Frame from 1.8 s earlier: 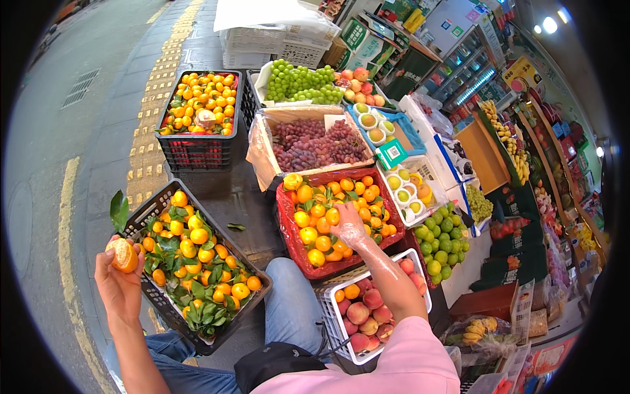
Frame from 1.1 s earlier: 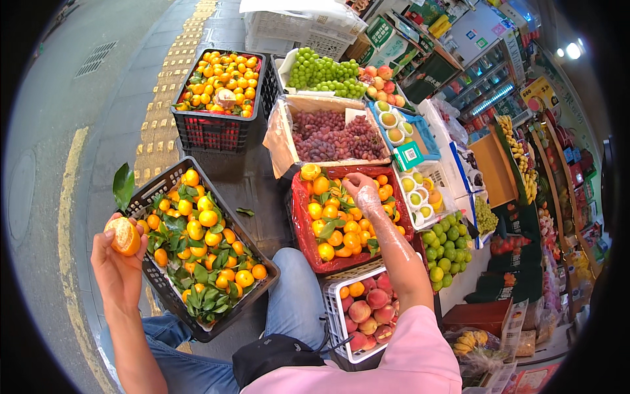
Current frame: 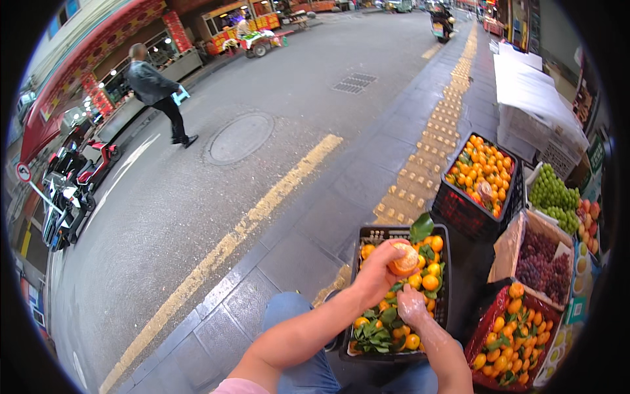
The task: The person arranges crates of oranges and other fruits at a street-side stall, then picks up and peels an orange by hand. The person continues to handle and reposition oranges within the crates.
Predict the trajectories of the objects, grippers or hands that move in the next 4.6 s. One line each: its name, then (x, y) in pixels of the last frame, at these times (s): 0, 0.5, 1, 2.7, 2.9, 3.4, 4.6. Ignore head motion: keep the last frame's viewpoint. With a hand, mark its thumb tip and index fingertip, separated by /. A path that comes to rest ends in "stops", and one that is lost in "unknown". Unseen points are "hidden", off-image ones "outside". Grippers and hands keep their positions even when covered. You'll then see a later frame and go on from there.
partly peeled orange with a leaf: (402, 259) (404, 260) (402, 256) (381, 250) (385, 249) (393, 251) (365, 247)
whole orange: hidden hidden hidden (366, 285) (374, 290) (505, 317) hidden
left hand: (401, 251)/(407, 242) (404, 250)/(409, 243) (401, 244)/(406, 238) (378, 241)/(385, 233) (380, 240)/(388, 233) (392, 238)/(398, 232) (358, 238)/(368, 228)
right hand: (402, 304)/(402, 300) (401, 304)/(401, 296) (404, 324)/(414, 298) (363, 288)/(371, 275) (368, 295)/(379, 280) (507, 318)/(503, 319) (363, 258)/(364, 248)

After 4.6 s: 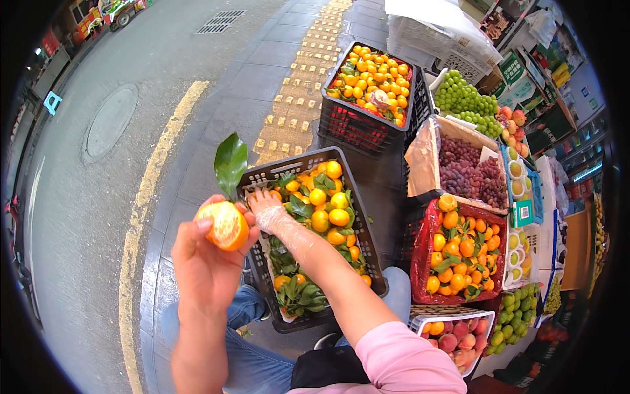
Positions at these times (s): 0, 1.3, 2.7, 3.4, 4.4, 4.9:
partly peeled orange with a leaf: (223, 226) (207, 217) (247, 208) (264, 215) (269, 218) (265, 215)
pair of oranges: hidden hidden (427, 244) (470, 262) stops
left hand: (205, 220)/(221, 196) (190, 211)/(204, 192) (235, 195)/(248, 181) (257, 204)/(265, 190) (262, 206)/(269, 192) (256, 202)/(268, 188)
right hand: (255, 209)/(253, 197) (275, 275)/(273, 257) (440, 232)/(423, 238) (453, 270)/(469, 258) (470, 268)/(475, 250) (471, 269)/(472, 267)

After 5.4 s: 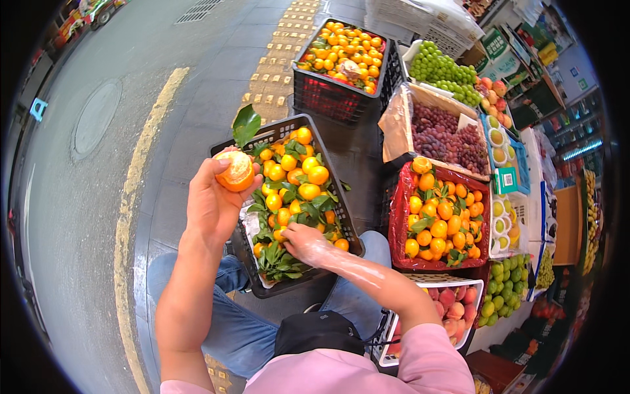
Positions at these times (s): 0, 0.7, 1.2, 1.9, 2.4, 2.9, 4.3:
whole orange: (281, 234) (331, 232) (453, 250) hidden hidden hidden hidden
small orange: hidden hidden hidden hidden (314, 238) (350, 238) (409, 383)
left hand: (225, 159)/(235, 149) (224, 160)/(235, 150) (220, 163)/(230, 152) (228, 161)/(238, 151) (219, 163)/(231, 152) (239, 159)/(248, 150) (276, 127)/(280, 131)
right hand: (288, 244)/(286, 236) (319, 241)/(323, 224) (445, 253)/(463, 243) (320, 245)/(323, 240) (317, 236)/(309, 240) (360, 232)/(341, 228) (411, 376)/(412, 385)

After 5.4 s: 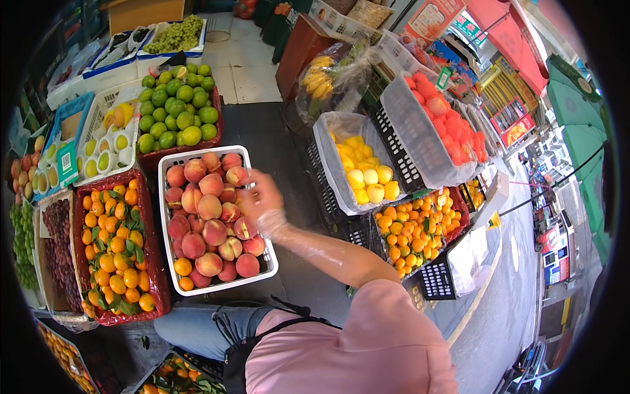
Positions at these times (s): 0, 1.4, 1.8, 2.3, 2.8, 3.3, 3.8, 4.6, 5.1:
orange with leaves: hidden hidden (177, 385) (149, 384) (90, 238) hidden hidden hidden hidden
orange with leaves: hidden (151, 390) (151, 390) (151, 390) (151, 390) (151, 390) (149, 390) (85, 291) hidden
right hand: (245, 193)/(247, 174) (184, 371)/(180, 376) (185, 382)/(168, 387) (151, 386)/(145, 382) (95, 253)/(84, 228) (86, 271)/(78, 263) (160, 381)/(155, 387) (94, 290)/(83, 281) (169, 374)/(167, 378)

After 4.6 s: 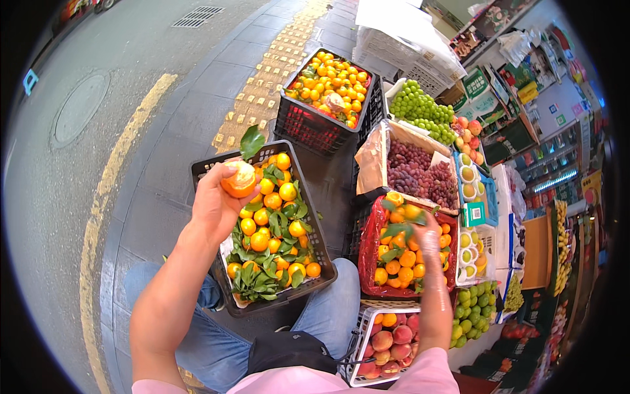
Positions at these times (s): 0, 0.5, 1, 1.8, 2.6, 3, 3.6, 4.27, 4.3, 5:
partly peeled orange with a leaf: (238, 179) (240, 178) (241, 178) (244, 178) (240, 177) (243, 177) (235, 177) (240, 181) (241, 181) (226, 202)
large orange: hidden hidden hidden hidden (283, 227) (442, 233) (447, 245) (400, 249) (397, 250) (312, 250)
left hand: (230, 166)/(240, 160) (235, 165)/(242, 159) (233, 164)/(243, 158) (238, 165)/(247, 158) (230, 165)/(239, 158) (234, 163)/(244, 158) (227, 164)/(237, 159) (236, 168)/(244, 163) (236, 168)/(245, 163) (236, 195)/(230, 192)
right hand: (410, 223)/(418, 213) (299, 238)/(295, 231) (305, 232)/(300, 227) (292, 250)/(295, 239) (279, 233)/(288, 218) (444, 239)/(450, 236) (440, 246)/(452, 238) (389, 262)/(408, 233) (383, 264)/(401, 234) (307, 259)/(316, 238)

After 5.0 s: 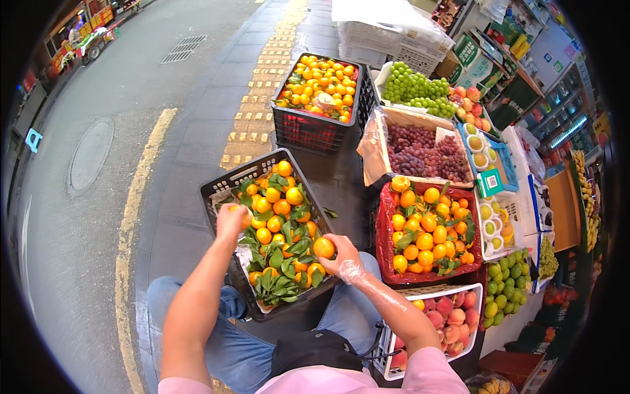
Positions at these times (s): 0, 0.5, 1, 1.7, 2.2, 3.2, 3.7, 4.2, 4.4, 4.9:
large orange: (324, 248) (318, 262) (316, 262) (319, 258) (320, 243) (373, 260) (392, 270) (432, 266) (427, 263) (427, 264)
left hand: (244, 208)/(239, 206) (242, 233)/(237, 221) (223, 247)/(216, 250) (228, 249)/(217, 244) (227, 248)/(222, 245) (219, 245)/(213, 244) (215, 241)/(208, 240) stops
right hand: (321, 257)/(327, 236) (320, 272)/(319, 254) (317, 272)/(318, 254) (318, 268)/(321, 249) (308, 263)/(326, 220) (370, 265)/(368, 247) (406, 257)/(388, 259) (430, 264)/(441, 262) (423, 269)/(437, 265) (423, 264)/(432, 263)

